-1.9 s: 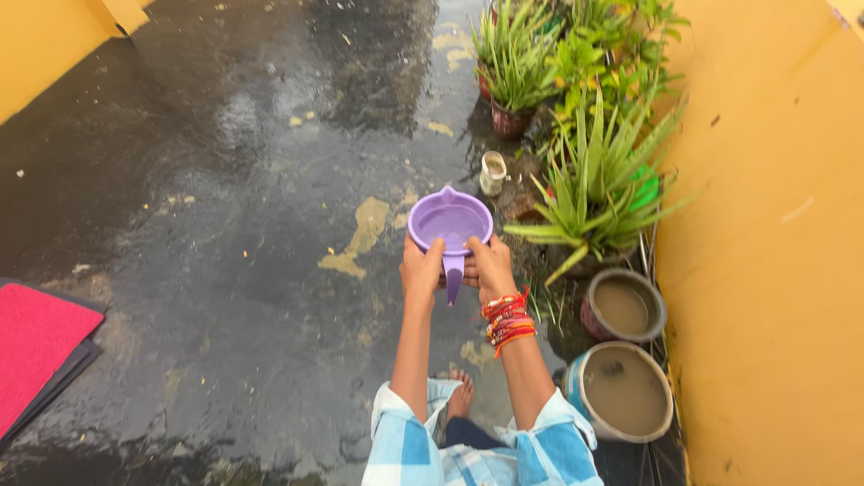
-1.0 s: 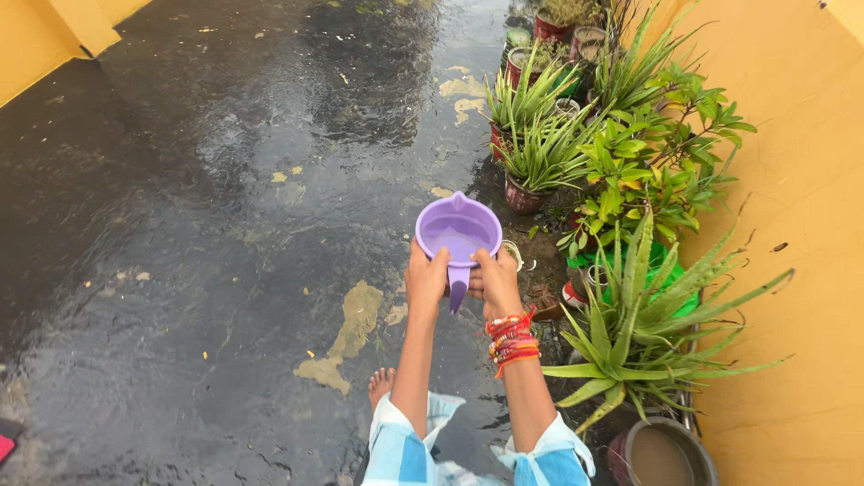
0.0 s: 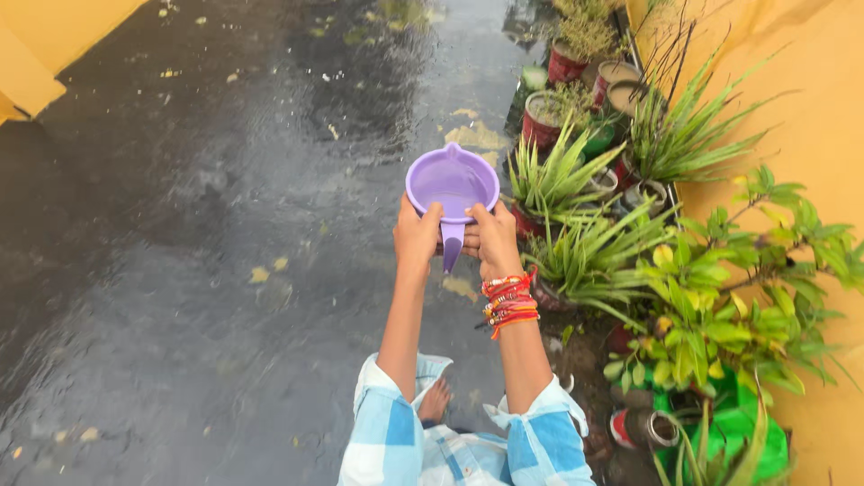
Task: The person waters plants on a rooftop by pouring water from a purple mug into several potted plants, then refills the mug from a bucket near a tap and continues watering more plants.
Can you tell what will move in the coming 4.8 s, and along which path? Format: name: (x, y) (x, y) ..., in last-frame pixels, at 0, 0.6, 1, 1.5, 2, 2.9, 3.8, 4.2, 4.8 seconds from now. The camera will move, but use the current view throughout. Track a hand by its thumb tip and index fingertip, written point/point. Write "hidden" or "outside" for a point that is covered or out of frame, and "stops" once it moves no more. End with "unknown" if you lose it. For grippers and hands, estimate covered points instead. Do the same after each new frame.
purple plastic mug: (452, 192) (439, 110) (438, 39) outside outside outside outside outside outside
left hand: (436, 207)/(422, 191) (424, 121)/(417, 119) (422, 50)/(416, 38) (447, 1)/(445, 2) outside outside outside outside outside
right hand: (471, 209)/(472, 206) (452, 117)/(456, 118) (446, 50)/(454, 48) outside outside outside outside outside outside

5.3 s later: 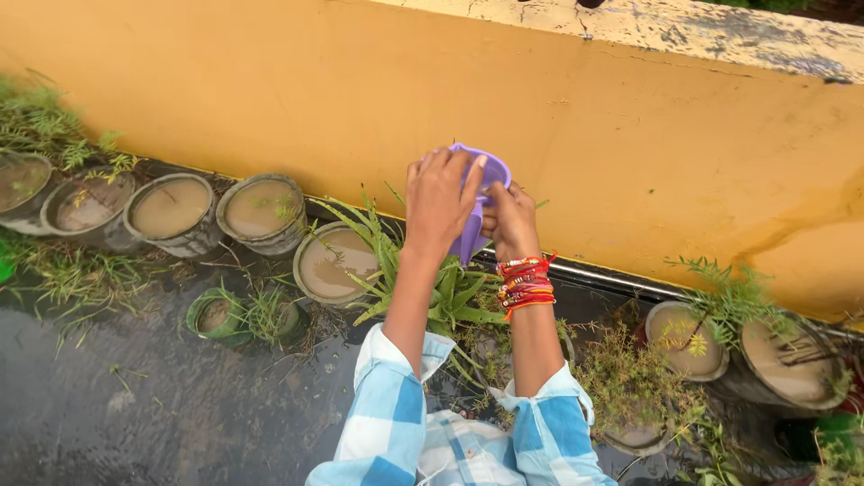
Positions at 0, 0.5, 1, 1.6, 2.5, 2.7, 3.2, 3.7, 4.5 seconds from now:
purple plastic mug: (477, 198) (457, 192) (449, 194) (449, 209) (446, 212) stops
left hand: (480, 162)/(466, 168) (477, 165)/(467, 180) (449, 143)/(446, 165) (439, 145)/(443, 161) (438, 133)/(437, 169) stops
right hand: (493, 186)/(487, 189) (491, 180)/(490, 178) (532, 155)/(526, 144) (455, 218)/(468, 192) (446, 198)/(478, 192) stops

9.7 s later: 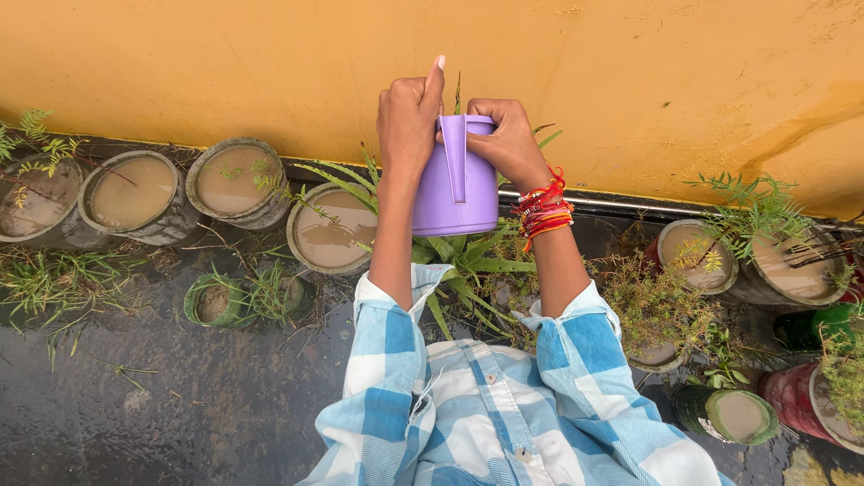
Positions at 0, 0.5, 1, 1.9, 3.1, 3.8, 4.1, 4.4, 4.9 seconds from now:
purple plastic mug: (455, 175) (456, 175) (460, 177) (467, 181) (466, 189) (468, 192) (463, 210) (492, 289) (660, 313)
left hand: (440, 62)/(435, 120) (443, 59)/(435, 117) (443, 63)/(431, 119) (434, 70)/(425, 125) (436, 81)/(428, 130) (436, 92)/(431, 137) (427, 114)/(425, 160) (474, 204)/(465, 220) (668, 279)/(604, 261)
right hand: (445, 135)/(475, 143) (446, 134)/(476, 144) (449, 134)/(466, 143) (448, 132)/(473, 145) (448, 135)/(461, 148) (448, 142)/(458, 144) (441, 169)/(460, 166) (492, 252)/(498, 256) (664, 324)/(690, 315)

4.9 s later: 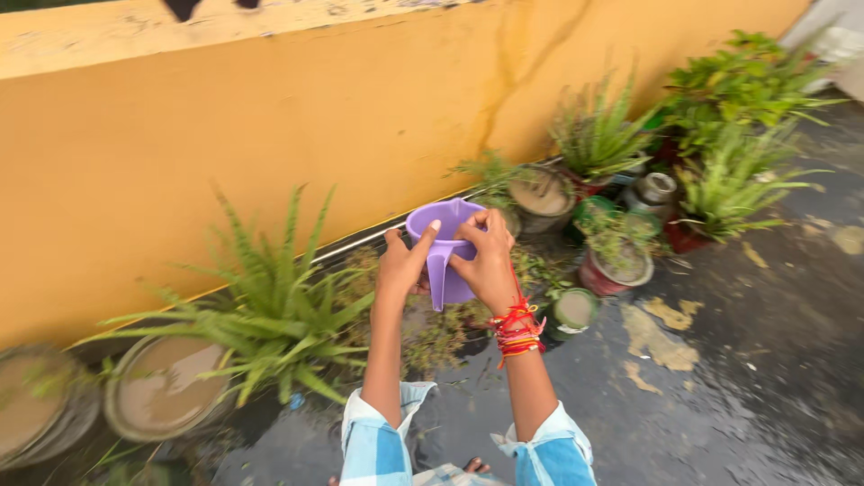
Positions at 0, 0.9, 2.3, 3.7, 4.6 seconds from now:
purple plastic mug: (447, 250) outside outside outside outside
left hand: (436, 225)/(402, 237) outside outside outside outside
right hand: (450, 255)/(458, 240) outside outside outside outside

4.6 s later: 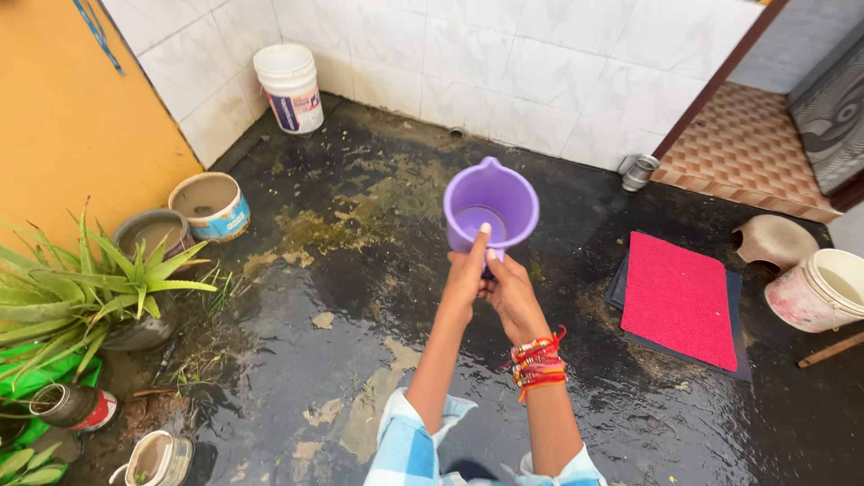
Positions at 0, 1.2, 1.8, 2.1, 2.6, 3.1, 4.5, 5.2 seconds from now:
purple plastic mug: (490, 211) (360, 26) outside (298, 29) (304, 62) (309, 69) (340, 68) (366, 130)
left hand: (483, 229)/(487, 257) (364, 37)/(346, 69) outside/(289, 15) (302, 39)/(289, 63) (309, 65)/(299, 92) (304, 67)/(301, 96) (330, 63)/(334, 81) (372, 143)/(364, 161)
right hand: (492, 252)/(477, 256) (375, 43)/(368, 54) outside/(321, 4) (313, 31)/(314, 37) (317, 63)/(320, 65) (309, 61)/(313, 68) (333, 64)/(340, 66) (364, 121)/(370, 123)

